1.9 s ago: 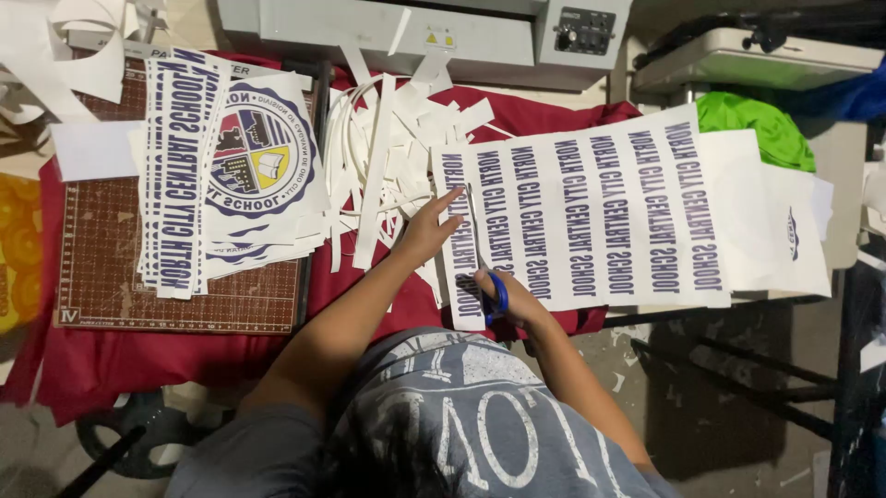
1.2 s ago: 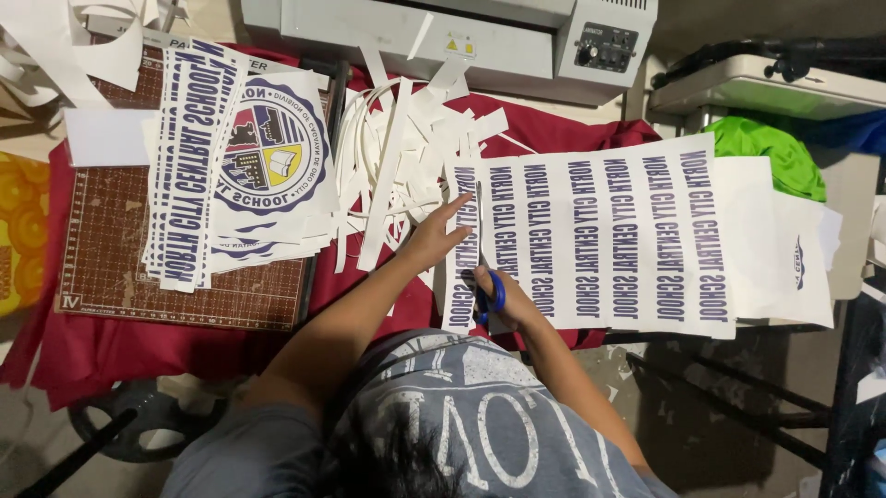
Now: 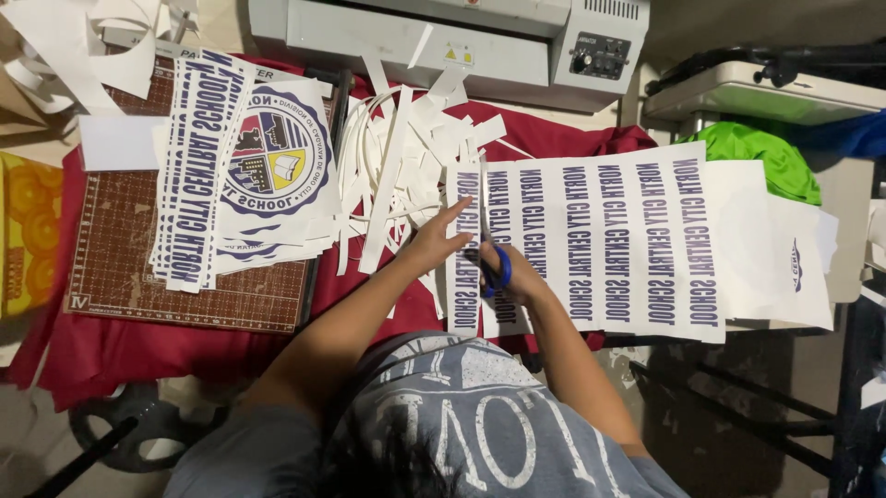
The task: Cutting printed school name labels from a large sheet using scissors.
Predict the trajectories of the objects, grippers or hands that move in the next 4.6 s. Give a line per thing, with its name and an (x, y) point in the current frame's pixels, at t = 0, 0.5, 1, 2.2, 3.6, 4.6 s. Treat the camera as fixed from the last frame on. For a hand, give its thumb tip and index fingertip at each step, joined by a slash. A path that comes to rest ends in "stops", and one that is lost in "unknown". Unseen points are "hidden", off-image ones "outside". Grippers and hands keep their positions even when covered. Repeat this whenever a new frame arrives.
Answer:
blue-handled scissors: (489, 243) (571, 178) (534, 194) (478, 268) (490, 311) (487, 311)
school name label strip: (464, 249) (479, 245) (409, 224) (395, 191) (445, 171) (443, 179)
left hand: (470, 238)/(470, 198) (449, 259)/(474, 218) (438, 251)/(443, 239) (452, 196)/(457, 185) (459, 225)/(463, 227) (459, 230)/(461, 237)
right hand: (483, 243)/(477, 266) (531, 215)/(537, 205) (495, 209)/(500, 199) (475, 304)/(460, 296) (499, 339)/(486, 344) (482, 325)/(487, 344)

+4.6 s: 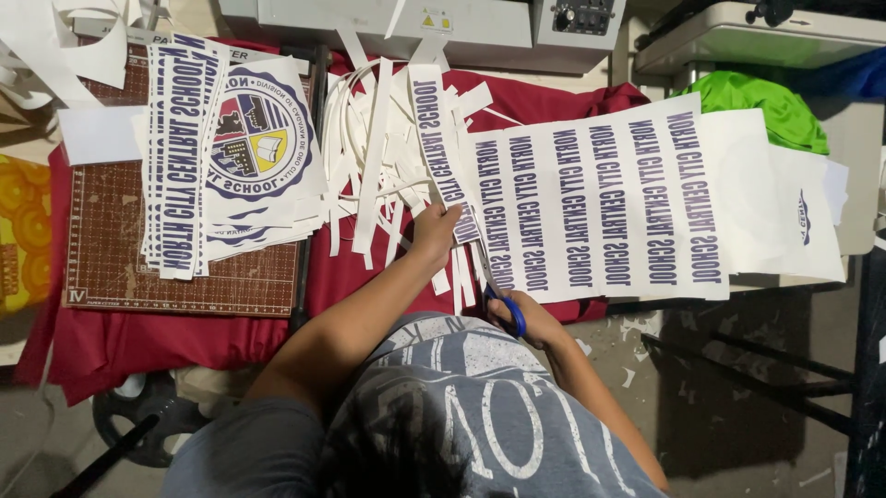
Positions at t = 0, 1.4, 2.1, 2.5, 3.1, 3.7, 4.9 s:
blue-handled scissors: (493, 286) (486, 260) (485, 244) (484, 243) (485, 237) (481, 219) (481, 222)
school name label strip: (438, 155) (453, 174) stops
left hand: (459, 207)/(461, 214) (467, 229)/(470, 233) (469, 231)/(469, 235) (469, 228)/(470, 233) (466, 227)/(469, 231) (451, 140)/(451, 152) (452, 144)/(448, 162)
right hand: (488, 301)/(496, 320) (481, 267)/(485, 297) (478, 249)/(481, 278) (475, 250)/(479, 274) (479, 238)/(472, 262) (475, 220)/(470, 244) (472, 223)/(466, 244)

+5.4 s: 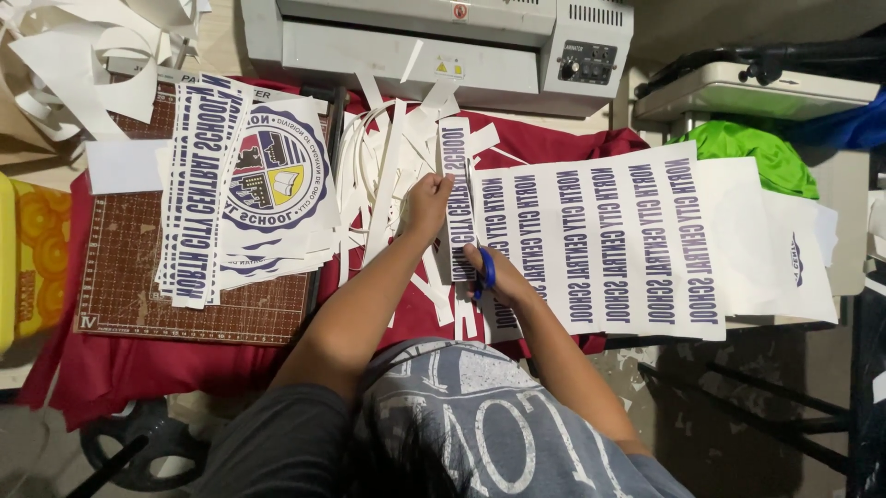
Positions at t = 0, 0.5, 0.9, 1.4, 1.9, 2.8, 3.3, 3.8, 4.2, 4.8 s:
blue-handled scissors: (478, 246) (478, 245) (478, 246) (479, 240) (480, 240) (467, 251) (463, 238) (475, 233) (509, 231) (508, 230)
school name label strip: (458, 202) (458, 201) (455, 203) (458, 224) (459, 225) (446, 228) (442, 237) (432, 234) (424, 218) (427, 219)
left hand: (452, 176)/(449, 190) (453, 176)/(452, 188) (452, 178)/(450, 189) (457, 201)/(455, 210) (456, 205)/(453, 214) (436, 186)/(437, 195) (438, 190)/(440, 197) (434, 188)/(439, 195) (432, 186)/(439, 190) (439, 190)/(445, 196)
right hand: (468, 242)/(461, 266) (464, 245)/(461, 265) (470, 243)/(463, 267) (473, 237)/(469, 263) (471, 242)/(466, 268) (458, 255)/(456, 271) (450, 242)/(446, 258) (470, 244)/(474, 259) (528, 247)/(506, 259) (529, 255)/(520, 264)

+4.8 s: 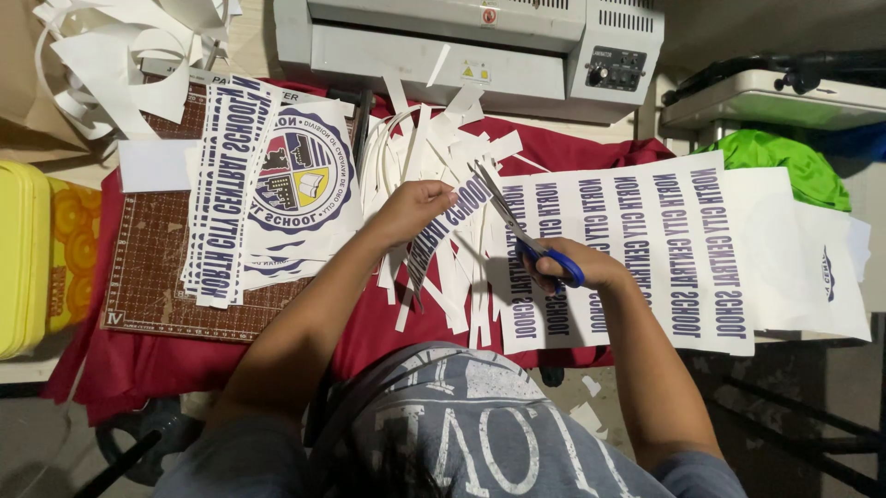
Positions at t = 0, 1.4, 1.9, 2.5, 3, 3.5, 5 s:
blue-handled scissors: (523, 238) (502, 193) (529, 218) (581, 297) (596, 319) (623, 311) (543, 337)
large sheet of printed school names: (620, 256) (620, 256) (620, 256) (650, 257) (641, 251) (612, 225) (601, 164)
school name label strip: (443, 225) (248, 168) (254, 182) stops
left hand: (454, 197)/(461, 203) (247, 157)/(221, 134) (488, 209)/(486, 187) (539, 234)/(519, 213) (522, 259)/(528, 232) (516, 271)/(518, 246) (520, 191)/(519, 187)
right hand: (544, 265)/(535, 273) (480, 215)/(482, 222) (503, 236)/(510, 239) (556, 309)/(561, 310) (577, 340)/(595, 330) (592, 320)/(596, 311) (547, 359)/(526, 356)

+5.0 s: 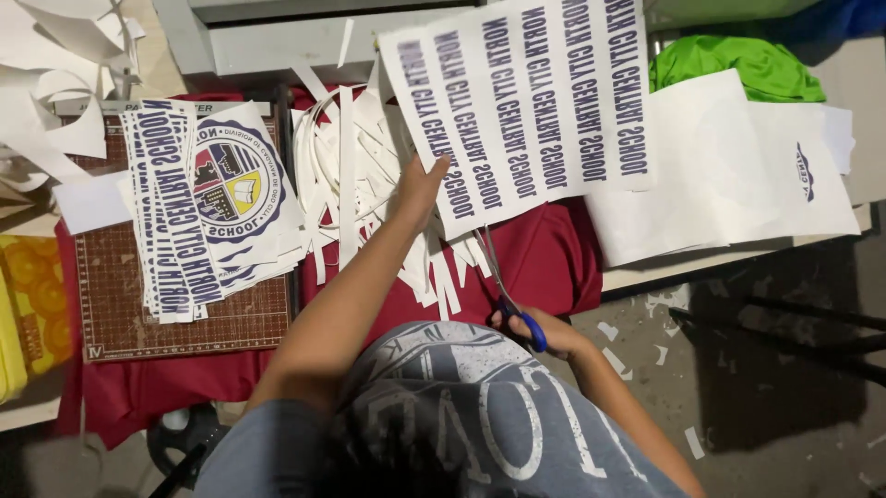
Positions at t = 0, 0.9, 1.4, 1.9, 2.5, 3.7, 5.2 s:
blue-handled scissors: (505, 299) (485, 281) (481, 282) (469, 263) (463, 257) (446, 253) (447, 237)
large sheet of printed school names: (523, 108) (505, 118) (504, 120) (506, 125) (503, 145) (492, 169) (507, 182)
school name label strip: hidden hidden hidden (413, 163) (414, 178) (407, 202) (420, 224)
left hand: (445, 157)/(447, 152) (431, 187)/(426, 180) (426, 188)/(417, 187) (429, 199)/(419, 197) (428, 212)/(423, 209) (398, 184)/(404, 203) (409, 186)/(418, 200)
right hand: (510, 321)/(495, 321) (492, 292)/(486, 310) (486, 297)/(489, 317) (475, 277)/(474, 300) (463, 263)/(459, 288) (444, 265)/(446, 283) (437, 250)/(437, 263)

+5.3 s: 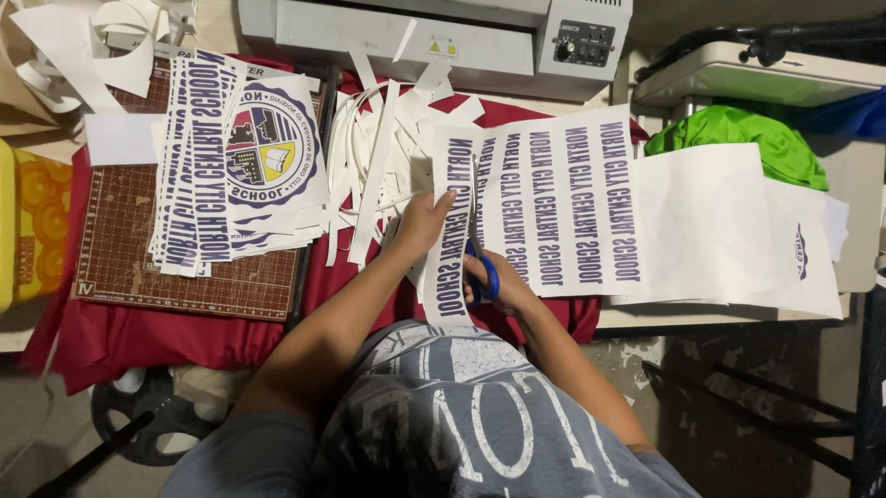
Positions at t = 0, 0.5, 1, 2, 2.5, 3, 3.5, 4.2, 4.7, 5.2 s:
blue-handled scissors: (475, 246) (480, 238) (516, 211) (575, 191) (556, 196) (499, 260) (500, 247) (502, 243) (541, 221) (538, 196)
school name label strip: (453, 228) (454, 232) (450, 223) (471, 197) (425, 190) (422, 168) (429, 167) (430, 175) (497, 202) (498, 202)
left hand: (452, 192)/(455, 205) (459, 205)/(459, 218) (449, 207)/(449, 216) (494, 252)/(519, 222) (482, 204)/(487, 203) (467, 171)/(472, 172) (473, 175)/(478, 173) (477, 186)/(483, 181) (502, 249)/(512, 232) (512, 246)/(503, 216)
right hand: (463, 255)/(459, 269) (468, 246)/(463, 257) (500, 226)/(496, 238) (538, 188)/(550, 192) (515, 201)/(529, 203) (494, 288)/(482, 274) (498, 275)/(483, 275) (497, 265)/(484, 273) (546, 229)/(497, 236) (511, 212)/(513, 211)

